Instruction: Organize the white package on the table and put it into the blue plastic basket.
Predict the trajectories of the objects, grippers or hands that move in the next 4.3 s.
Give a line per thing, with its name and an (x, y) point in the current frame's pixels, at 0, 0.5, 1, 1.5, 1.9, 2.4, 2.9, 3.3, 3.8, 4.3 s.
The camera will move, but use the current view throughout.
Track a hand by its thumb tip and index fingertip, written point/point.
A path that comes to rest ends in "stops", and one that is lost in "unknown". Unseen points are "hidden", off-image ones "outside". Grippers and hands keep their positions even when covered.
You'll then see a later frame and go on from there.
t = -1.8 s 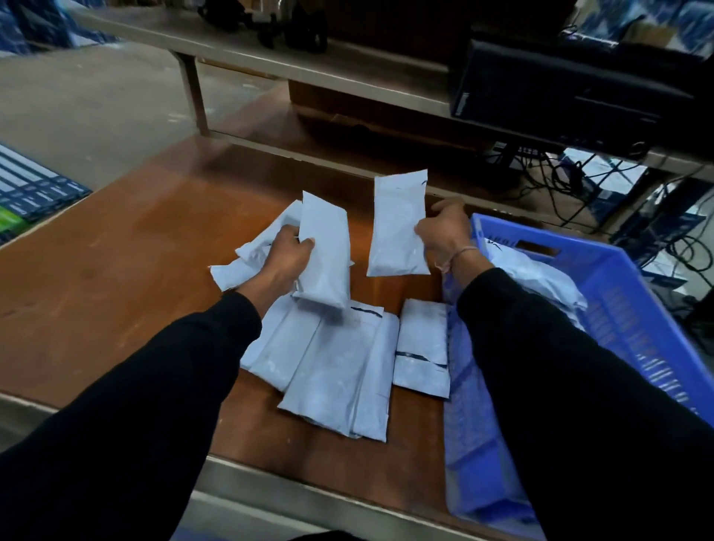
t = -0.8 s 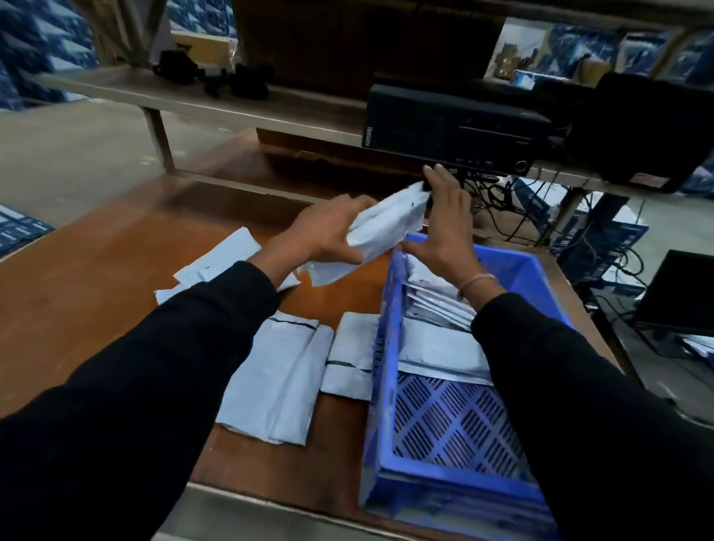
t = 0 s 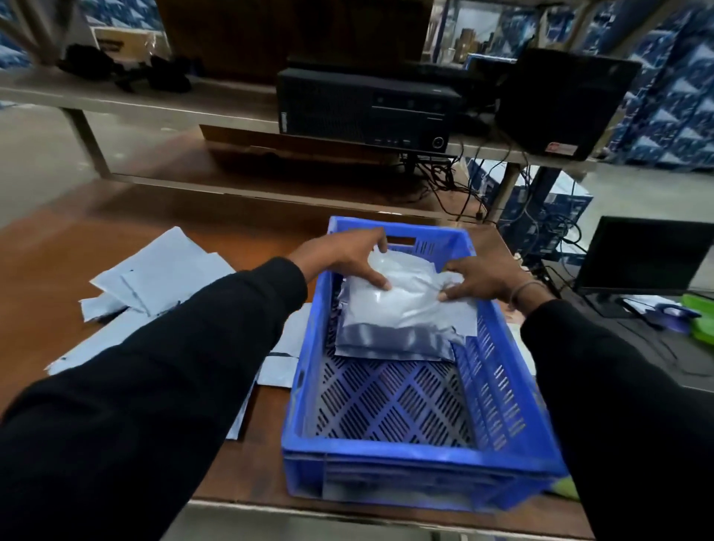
white plastic mailer package: (404, 297) (395, 314) (396, 306) (398, 307) (397, 306) (389, 303) stops
white mailer with black stripe: (202, 375) (202, 375) (202, 375) (202, 375) (202, 375) (202, 375) (202, 375) (204, 363) (191, 290) (181, 282)
white plastic mailer package: (242, 379) (242, 379) (242, 379) (242, 379) (242, 379) (242, 379) (242, 379) (242, 379) (242, 379) (225, 370)
left hand: (390, 290)/(383, 252) (363, 341)/(379, 291) (364, 298)/(381, 281) (373, 316)/(384, 286) (384, 308)/(388, 273) (294, 260)/(290, 242) (198, 290)/(198, 277) (190, 296)/(189, 279) (192, 290)/(185, 273) (181, 281)/(179, 263)
right hand: (439, 297)/(442, 278) (422, 307)/(433, 288) (409, 338)/(418, 295) (414, 332)/(422, 293) (414, 324)/(419, 292) (335, 253)/(336, 247) (223, 319)/(240, 316) (236, 320)/(235, 308) (247, 305)/(251, 301) (239, 326)/(250, 310)

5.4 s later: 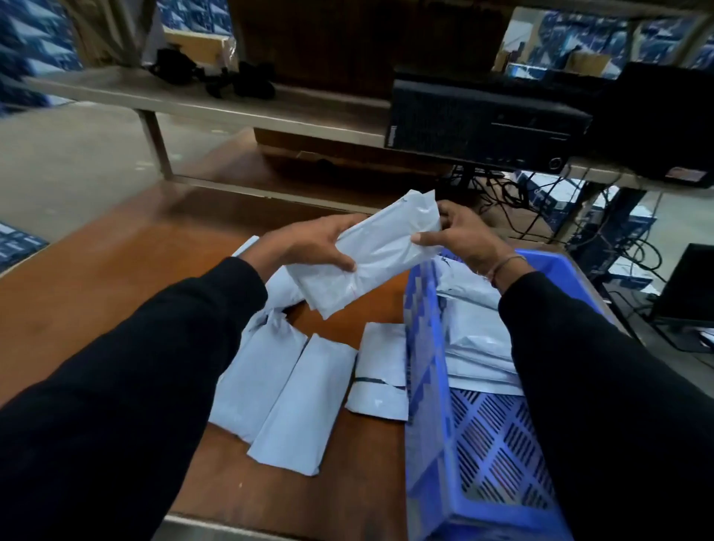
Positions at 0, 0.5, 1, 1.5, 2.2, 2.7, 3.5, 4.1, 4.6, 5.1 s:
white plastic mailer package: (368, 254) (490, 256) (506, 282) (495, 284) (488, 281) stops
long white mailer package: (303, 403) (303, 403) (303, 403) (303, 403) (303, 403) (303, 403) (321, 323) (307, 314) (309, 290) (346, 259)
small white mailer with black stripe: (380, 370) (380, 370) (380, 370) (380, 370) (380, 370) (380, 370) (380, 370) (375, 371) (329, 335) (339, 287)
left hand: (360, 270)/(373, 229) (450, 237)/(433, 211) (494, 282)/(484, 255) (472, 299)/(483, 271) (422, 272)/(420, 251) (307, 290)/(302, 275) (317, 334)/(317, 309) (296, 320)/(287, 300) (299, 301)/(305, 296) (344, 304)/(338, 267)
right hand: (413, 241)/(421, 218) (536, 265)/(563, 257) (541, 290)/(541, 285) (519, 294)/(520, 286) (467, 261)/(471, 249) (325, 347)/(336, 320) (339, 294)/(342, 293) (370, 363)/(374, 318) (340, 303)/(347, 291) (357, 270)/(378, 242)

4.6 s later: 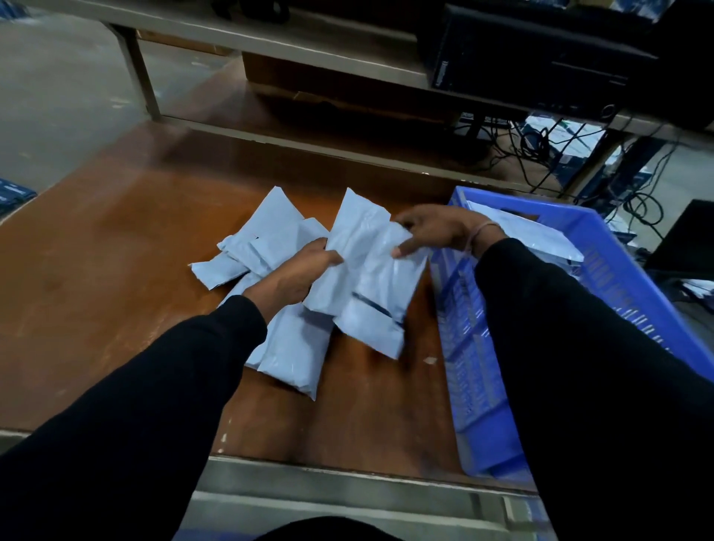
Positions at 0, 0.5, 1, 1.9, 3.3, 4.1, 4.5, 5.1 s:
long white mailer package: (344, 245) (395, 213) hidden hidden hidden hidden hidden hidden
small white mailer with black stripe: (383, 290) (406, 242) (527, 226) (554, 363) (553, 353) stops
puffy white mailer package: (298, 347) (298, 347) (298, 347) hidden hidden (306, 334) (306, 337) (279, 243)
white plastic mailer package: (261, 226) (261, 226) (261, 226) (261, 226) (261, 226) (261, 226) (261, 226) (294, 238)
left hand: (346, 256)/(349, 251) (404, 259)/(390, 220) (503, 227)/(493, 197) (528, 349)/(510, 327) (485, 254)/(484, 239) (281, 257)/(279, 243) (292, 263)/(287, 254) (287, 237)/(275, 230)
right hand: (390, 258)/(392, 246) (420, 224)/(433, 194) (546, 211)/(546, 191) (578, 364)/(591, 361) (527, 248)/(541, 255) (321, 304)/(328, 273) (322, 304)/(318, 287) (325, 234)/(330, 245)

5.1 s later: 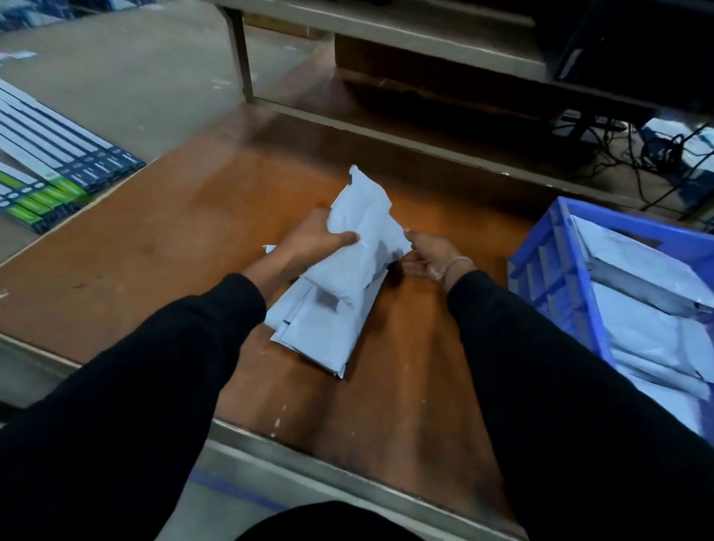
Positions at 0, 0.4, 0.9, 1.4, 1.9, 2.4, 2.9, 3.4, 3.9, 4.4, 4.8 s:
puffy white mailer package: (353, 238) (341, 238) (374, 240) (429, 234) (492, 205) (627, 224) hidden hidden hidden hidden hidden
white plastic mailer package: (371, 232) (387, 244) (448, 238) (467, 250) (525, 228) (677, 260) outside (695, 392) (685, 411) (678, 406) (678, 406)
left hand: (363, 233)/(351, 223) (347, 232)/(342, 227) (377, 227)/(368, 223) (451, 210)/(449, 229) (504, 256)/(493, 196) (603, 266)/(640, 209) (677, 338)/(633, 300) (647, 395)/(627, 348) (615, 415)/(621, 362) (659, 306)/(651, 286) (507, 251)/(499, 236)
right hand: (399, 232)/(402, 245) (377, 254)/(392, 253) (467, 237)/(475, 220) (469, 245)/(488, 243) (522, 231)/(571, 197) (679, 256)/(713, 199) outside (686, 386)/outside (680, 393)/(703, 372) (692, 314)/(700, 322) (555, 252)/(557, 261)

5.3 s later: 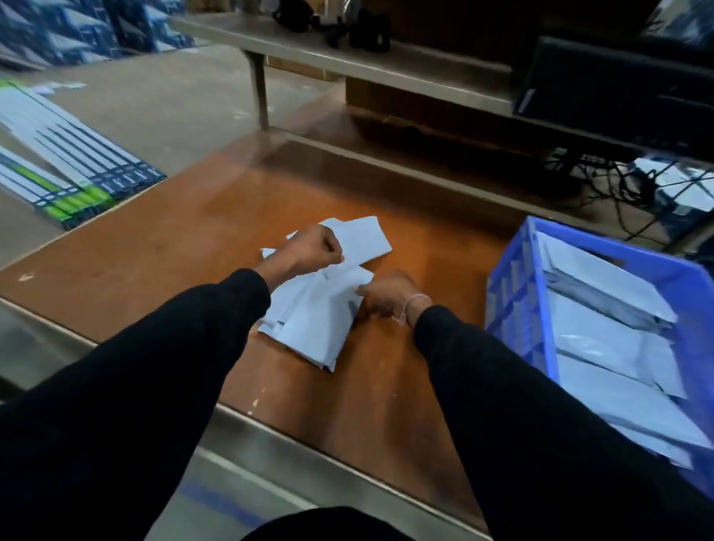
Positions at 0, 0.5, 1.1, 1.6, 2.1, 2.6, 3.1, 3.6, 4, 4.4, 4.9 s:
flat white mailer package: (327, 313) (332, 304) (427, 305) (347, 240) (324, 231) (382, 218) (426, 241) hidden hidden hidden hidden
glossy white mailer with black stripe: hidden hidden (341, 324) (341, 324) (338, 328) (378, 286) (424, 255) (560, 257) (647, 311) (627, 346) (634, 343)
left hand: (340, 256)/(337, 259) (325, 261)/(321, 264) (369, 259)/(366, 263) (345, 234)/(338, 227) (318, 228)/(316, 223) (369, 239)/(372, 230) (419, 259)/(424, 226) (520, 247)/(512, 226) (580, 283)/(582, 259) (564, 292)/(581, 280) (582, 342)/(592, 316)
right hand: (352, 293)/(363, 296) (366, 299)/(365, 290) (441, 270)/(438, 270) (395, 266)/(396, 272) (376, 304)/(390, 301) (423, 260)/(422, 251) (462, 231)/(485, 216) (598, 248)/(611, 236) (687, 332)/outside (659, 355)/(681, 345) (656, 347)/(689, 341)

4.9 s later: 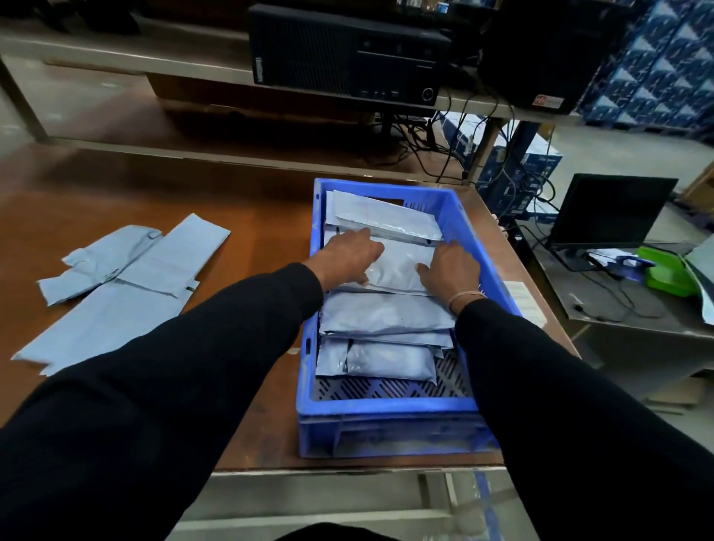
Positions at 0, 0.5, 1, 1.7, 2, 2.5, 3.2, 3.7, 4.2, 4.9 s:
glossy white mailer with black stripe: (393, 265) (383, 270) (349, 258) stops
flat white mailer package: (176, 255) (176, 255) (176, 255) (176, 255) (157, 255) (129, 247) (64, 253) (123, 215) (190, 209) hidden
white mailer with black stripe: (106, 321) (106, 321) (106, 321) (106, 321) (106, 321) (106, 321) (65, 336) (71, 267) (150, 232) (387, 226)
left hand: (365, 277)/(369, 253) (366, 268)/(372, 242) (238, 220)/(236, 214) (101, 262)/(101, 256) (95, 259)/(96, 256) (122, 230)/(123, 244) (47, 234)/(51, 233) (116, 234)/(133, 235) (199, 239)/(203, 200) (338, 209)/(324, 198)
right hand: (421, 263)/(443, 251) (404, 274)/(411, 258) (285, 211)/(287, 208) (168, 264)/(186, 268) (185, 259)/(183, 256) (161, 252)/(156, 246) (167, 299)/(175, 289) (187, 226)/(189, 218) (236, 201)/(251, 160) (417, 216)/(436, 201)

